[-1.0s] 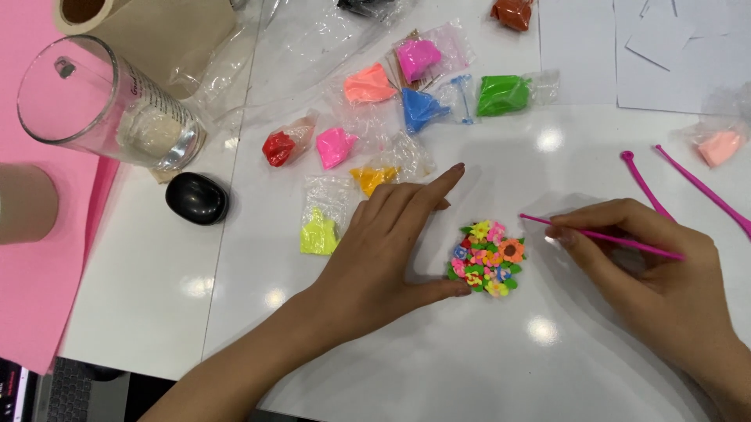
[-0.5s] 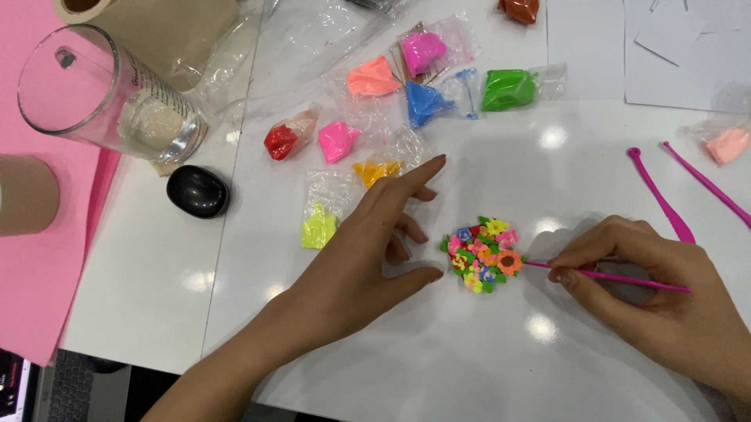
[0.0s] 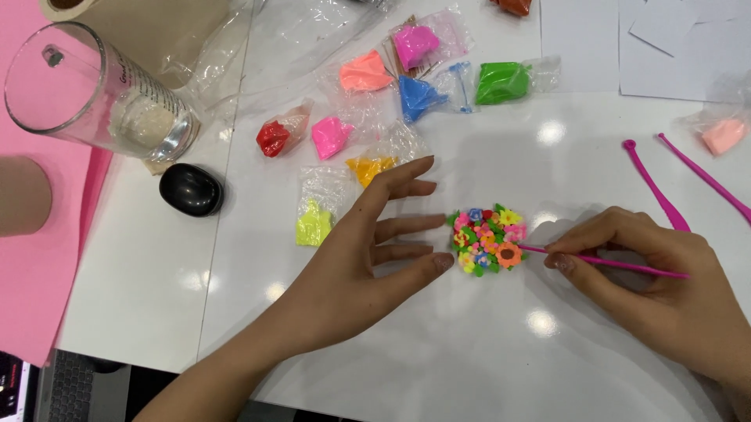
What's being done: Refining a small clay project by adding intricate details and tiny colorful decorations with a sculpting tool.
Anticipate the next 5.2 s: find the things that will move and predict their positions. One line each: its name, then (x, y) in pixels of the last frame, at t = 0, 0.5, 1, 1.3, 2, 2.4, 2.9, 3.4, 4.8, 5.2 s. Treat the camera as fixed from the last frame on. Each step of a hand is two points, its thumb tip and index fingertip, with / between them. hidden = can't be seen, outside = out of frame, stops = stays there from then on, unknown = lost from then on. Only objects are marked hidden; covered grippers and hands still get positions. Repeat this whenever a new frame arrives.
colorful clay flower arrangement: (487, 240) (490, 248) (510, 255) (506, 241) stops
thin pink sculpting tool: (603, 261) (646, 249) (649, 257) (635, 273) (650, 267) (606, 237) (592, 242) stops
bag of green clay: (509, 81) (509, 81) (509, 81) (509, 81) (509, 81) (509, 81) (509, 81) (516, 88) (516, 226) (509, 169)
left hand: (446, 263)/(430, 164) (477, 226)/(464, 151) (518, 189)/(532, 134) (510, 322)/(500, 195) (511, 275)/(505, 180) (532, 297)/(500, 158) (553, 120)/(556, 32) (564, 118)/(573, 54) (548, 241)/(569, 165) (459, 101)/(519, 77)
right hand: (563, 262)/(556, 256) (605, 246)/(602, 240) (598, 248)/(599, 252) (586, 270)/(583, 274) (606, 259)/(597, 253) (632, 215)/(595, 205) (646, 203)/(620, 200) (652, 201)/(649, 186) (611, 192)/(601, 186) (658, 170)/(646, 179)

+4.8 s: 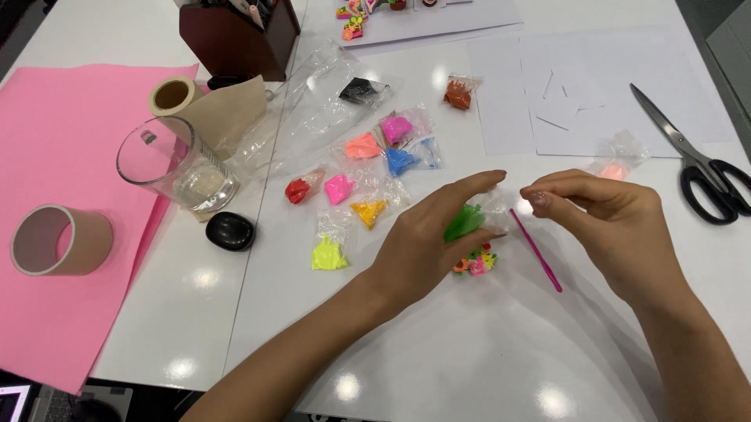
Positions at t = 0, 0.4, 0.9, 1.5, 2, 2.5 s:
bag of green clay: (472, 219) (462, 183) (449, 138) stops
left hand: (496, 233)/(495, 179) (434, 160)/(470, 142) (481, 172)/(492, 140) (501, 233)/(515, 234) (494, 234)/(504, 239) (502, 236)/(511, 239)
right hand: (531, 202)/(525, 199) (560, 189)/(554, 196) (555, 206)/(545, 187) (503, 230)/(514, 220) (504, 238)/(514, 222) (507, 243)/(512, 226)

